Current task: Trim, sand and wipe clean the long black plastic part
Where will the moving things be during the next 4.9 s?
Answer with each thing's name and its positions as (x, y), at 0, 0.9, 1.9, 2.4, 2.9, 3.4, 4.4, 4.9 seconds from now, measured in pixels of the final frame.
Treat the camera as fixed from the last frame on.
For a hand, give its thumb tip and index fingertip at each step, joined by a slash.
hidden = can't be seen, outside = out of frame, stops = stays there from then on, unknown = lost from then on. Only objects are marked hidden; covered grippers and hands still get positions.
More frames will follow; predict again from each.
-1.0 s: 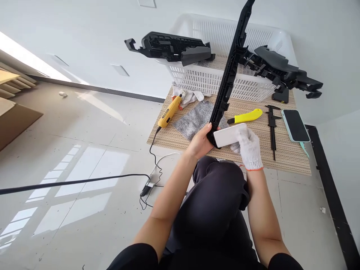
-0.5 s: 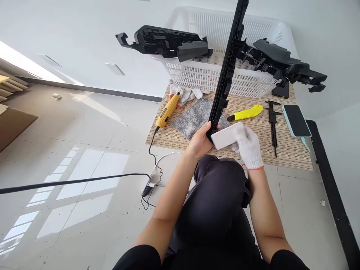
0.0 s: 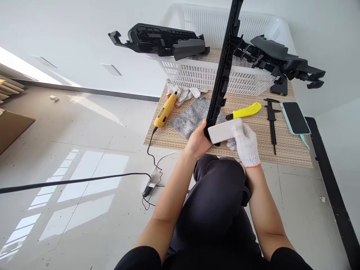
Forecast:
white and grey sanding block: (225, 131) (229, 132) (248, 118) (228, 139) (223, 136) (221, 138) (215, 144) (217, 144)
right hand: (231, 125)/(230, 129) (233, 126)/(233, 130) (253, 127)/(250, 122) (228, 144)/(232, 127) (229, 136)/(234, 117) (226, 136)/(229, 121) (225, 139)/(230, 127) (227, 140)/(231, 127)

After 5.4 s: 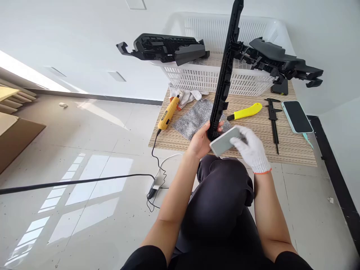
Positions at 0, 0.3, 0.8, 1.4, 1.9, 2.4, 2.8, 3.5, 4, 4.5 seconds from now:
long black plastic part: (226, 70) (225, 72) (225, 72) (220, 78) (215, 85) (219, 78) (230, 84) (230, 84) (236, 83) (235, 83)
white and grey sanding block: (234, 138) (242, 135) (250, 123) (221, 116) (218, 124) (218, 124) (215, 125) (224, 121) stops
left hand: (210, 122)/(217, 121) (209, 119)/(216, 122) (219, 124)/(221, 124) (223, 126)/(230, 124) (217, 122)/(228, 127) (216, 123)/(221, 125) (213, 121)/(215, 123) (230, 121)/(216, 130) (225, 123)/(212, 131) (224, 122)/(211, 129)

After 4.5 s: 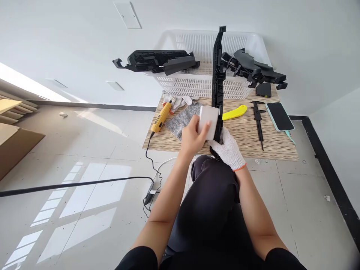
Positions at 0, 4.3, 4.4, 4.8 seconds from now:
white and grey sanding block: (208, 122) (202, 131) stops
right hand: (209, 140)/(212, 128) (209, 137)/(215, 132) (209, 137)/(215, 130) (214, 134)/(213, 132)

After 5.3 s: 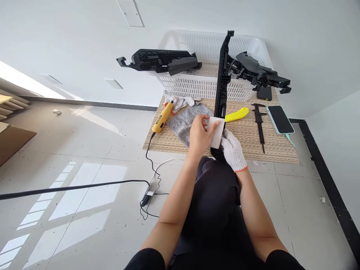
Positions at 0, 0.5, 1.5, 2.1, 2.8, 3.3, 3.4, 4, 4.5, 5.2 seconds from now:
long black plastic part: (222, 92) (218, 92) (218, 92) (215, 94) (219, 90) (214, 89) (213, 91) (210, 100) (216, 103) (221, 102)
white and grey sanding block: (215, 132) (207, 130) (213, 122) (208, 123) (210, 122) (206, 126) (205, 128) (203, 133) (205, 129) (207, 127)
left hand: (216, 121)/(208, 120) (212, 119)/(203, 125) (220, 107)/(206, 119) (215, 110)/(198, 123) (217, 110)/(201, 120) (207, 114)/(200, 126) (207, 116)/(199, 128) (205, 122)/(199, 133) (205, 118)/(200, 129) (210, 115)/(206, 126)
right hand: (221, 136)/(216, 129) (219, 137)/(215, 129) (211, 142)/(214, 135) (210, 143)/(215, 132) (211, 142)/(214, 133) (213, 143)/(212, 135) (214, 144)/(212, 136) (214, 147)/(212, 141) (212, 140)/(212, 133) (215, 137)/(214, 137)

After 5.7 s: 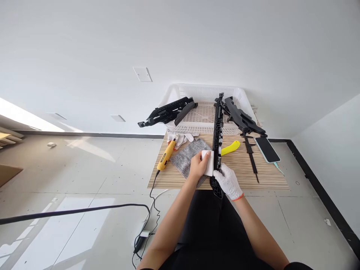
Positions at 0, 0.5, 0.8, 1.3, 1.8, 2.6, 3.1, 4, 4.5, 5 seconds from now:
long black plastic part: (218, 141) (216, 140) (216, 139) (216, 136) (215, 136) (218, 133) stops
white and grey sanding block: (208, 163) (206, 159) (211, 159) (211, 155) (203, 154) (211, 158) (207, 157) (213, 158) stops
left hand: (209, 152)/(205, 161) (208, 148)/(205, 157) (214, 147)/(205, 158) (214, 143)/(204, 153) (208, 145)/(198, 155) (214, 147)/(204, 157) (211, 145)/(201, 156) (217, 148)/(206, 156) stops
right hand: (214, 170)/(214, 172) (214, 171)/(213, 170) (212, 174)/(212, 166) (211, 171)/(214, 157) (211, 171)/(213, 156) (211, 171)/(213, 157) (211, 171)/(214, 158) (211, 170)/(214, 158) (211, 170)/(213, 161) (211, 172)/(214, 163)

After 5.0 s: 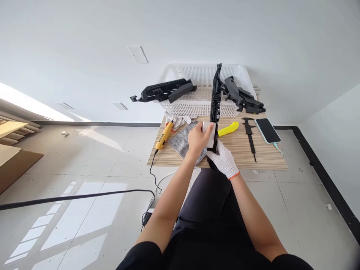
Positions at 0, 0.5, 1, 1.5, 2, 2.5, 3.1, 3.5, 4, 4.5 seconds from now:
long black plastic part: (215, 113) (216, 114) (218, 110) (217, 108) (217, 110) (214, 112) (210, 112) (210, 114) (207, 115) (204, 115)
white and grey sanding block: (209, 134) (209, 135) (211, 132) (210, 132) (210, 132) (208, 134) (204, 135) (203, 136) (202, 137) (198, 141)
left hand: (213, 125)/(202, 133) (213, 125)/(202, 134) (214, 122)/(203, 132) (214, 122)/(206, 128) (218, 124)/(209, 130) (216, 124)/(207, 130) (206, 125)/(201, 135) (203, 126)/(199, 121) (200, 127)/(201, 129) (199, 130)/(198, 137)
right hand: (208, 152)/(211, 144) (208, 151)/(212, 142) (207, 152)/(213, 138) (208, 155)/(220, 140) (208, 155)/(218, 141) (207, 156)/(218, 140) (207, 157)/(216, 141) (207, 158)/(215, 141) stops

